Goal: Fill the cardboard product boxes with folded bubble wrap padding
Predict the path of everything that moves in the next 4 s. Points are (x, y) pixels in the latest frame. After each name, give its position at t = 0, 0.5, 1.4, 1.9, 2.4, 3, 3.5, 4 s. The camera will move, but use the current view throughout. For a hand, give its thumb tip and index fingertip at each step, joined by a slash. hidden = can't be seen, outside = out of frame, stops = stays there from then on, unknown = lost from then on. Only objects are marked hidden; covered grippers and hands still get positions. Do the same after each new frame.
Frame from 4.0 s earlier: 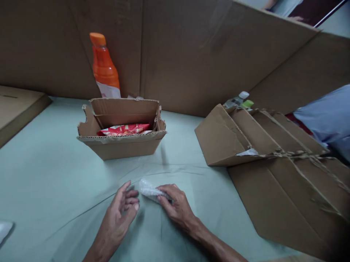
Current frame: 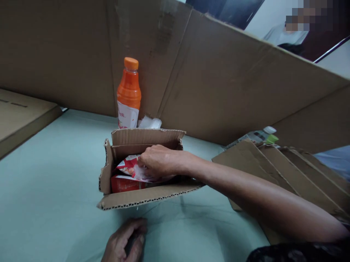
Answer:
open cardboard box with red snack packets: (147, 170) (147, 170) (191, 237) outside outside outside outside outside
bubble wrap piece: (143, 172) (151, 172) (151, 172) (151, 172) (151, 172) (151, 172) (151, 172) outside
left hand: (142, 234)/(147, 228) (133, 233)/(134, 220) outside/(131, 231) unknown
right hand: (147, 169)/(148, 170) (177, 159)/(162, 158) outside/(225, 254) outside/(212, 259) outside outside outside outside

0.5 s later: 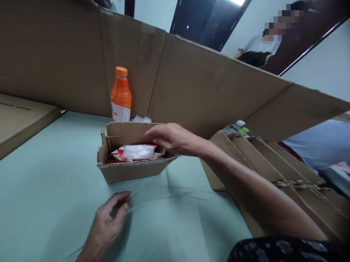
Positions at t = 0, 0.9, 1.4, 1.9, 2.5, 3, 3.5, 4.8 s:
open cardboard box with red snack packets: (137, 154) (166, 195) (174, 212) (182, 231) outside (276, 244) stops
bubble wrap piece: (138, 152) (138, 152) (138, 152) (138, 152) (138, 152) (138, 152) (277, 230) (197, 245)
left hand: (126, 202)/(127, 196) (130, 223)/(124, 197) unknown
right hand: (156, 142)/(146, 142) (194, 225)/(193, 209) outside/(182, 210) outside/(235, 233) outside outside (309, 259)/(296, 238) (243, 178)/(243, 177)

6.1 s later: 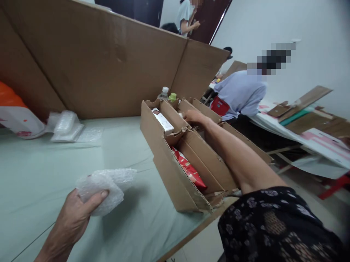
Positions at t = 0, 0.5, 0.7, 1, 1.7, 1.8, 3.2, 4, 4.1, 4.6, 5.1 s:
bubble wrap piece: (103, 192) (71, 189) (70, 156) (67, 146) (61, 126) (61, 126) hidden hidden hidden hidden hidden
bubble wrap piece: hidden hidden hidden hidden (213, 147) (230, 142) hidden hidden hidden hidden hidden
bubble wrap piece: hidden hidden hidden hidden hidden hidden hidden (115, 173) (113, 179) stops
left hand: (107, 189)/(105, 182) (84, 187)/(80, 162) (79, 147)/(78, 145) unknown

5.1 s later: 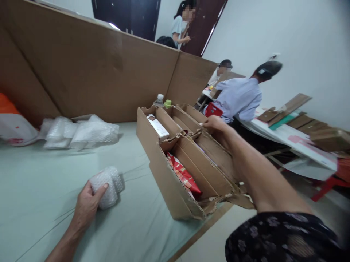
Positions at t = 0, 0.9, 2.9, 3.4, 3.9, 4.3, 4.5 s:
open cardboard box with red snack packets: (186, 178) (186, 178) (186, 178) (186, 178) (174, 181) (24, 228) (5, 179)
bubble wrap piece: (107, 187) (36, 145) (24, 150) stops
left hand: (110, 182)/(105, 176) (29, 143)/(12, 137) (45, 165)/(38, 160) (48, 168)/(42, 163) outside/(100, 234) outside outside
right hand: (204, 124)/(205, 126) (54, 96)/(57, 99) unknown

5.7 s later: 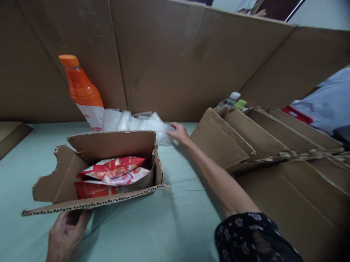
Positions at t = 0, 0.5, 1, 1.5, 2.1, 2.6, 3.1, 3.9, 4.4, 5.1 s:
open cardboard box with red snack packets: (101, 175) (101, 175) (101, 175) (101, 175) (101, 175) (101, 175) (101, 175) (101, 175) (114, 174) (110, 174)
bubble wrap sheet: (162, 133) (181, 206) (178, 256) (171, 225) (175, 256) (170, 253) (165, 255) (179, 260) (111, 163) (107, 174)
left hand: (90, 205)/(82, 204) (87, 205)/(78, 192) outside (158, 249)/(157, 223) outside outside (152, 254)/(153, 235) (75, 223)/(54, 212) (84, 228)/(90, 225) (84, 223)/(86, 219)
right hand: (167, 130)/(169, 124) (201, 226)/(197, 216) outside outside outside outside (171, 252)/(168, 230) (189, 254)/(185, 248) (126, 158)/(119, 157) (118, 174)/(115, 175)

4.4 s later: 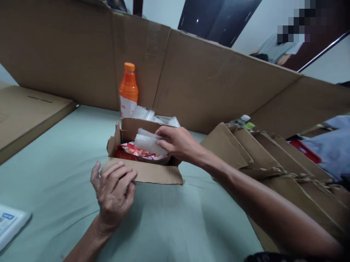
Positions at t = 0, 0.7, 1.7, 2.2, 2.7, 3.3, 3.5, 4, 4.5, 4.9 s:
open cardboard box with red snack packets: (147, 151) (145, 151) (161, 165) (121, 190) (123, 186) (124, 187) (127, 184) (133, 178) (93, 152) (28, 107)
bubble wrap sheet: (150, 142) (140, 151) (164, 163) (164, 163) (119, 188) (128, 181) (128, 181) (128, 181) (128, 181) hidden
left hand: (129, 177)/(137, 174) (130, 173)/(137, 169) (130, 197)/(121, 177) (91, 239)/(59, 213) (104, 224)/(69, 186) (100, 224)/(69, 187) unknown
right hand: (161, 141)/(155, 140) (148, 153)/(143, 154) (182, 186)/(181, 173) (177, 192)/(176, 171) (120, 193)/(133, 197) (158, 168)/(149, 163) (184, 177)/(179, 166) (159, 186)/(159, 170) (124, 158)/(131, 138) (119, 170)/(116, 155)

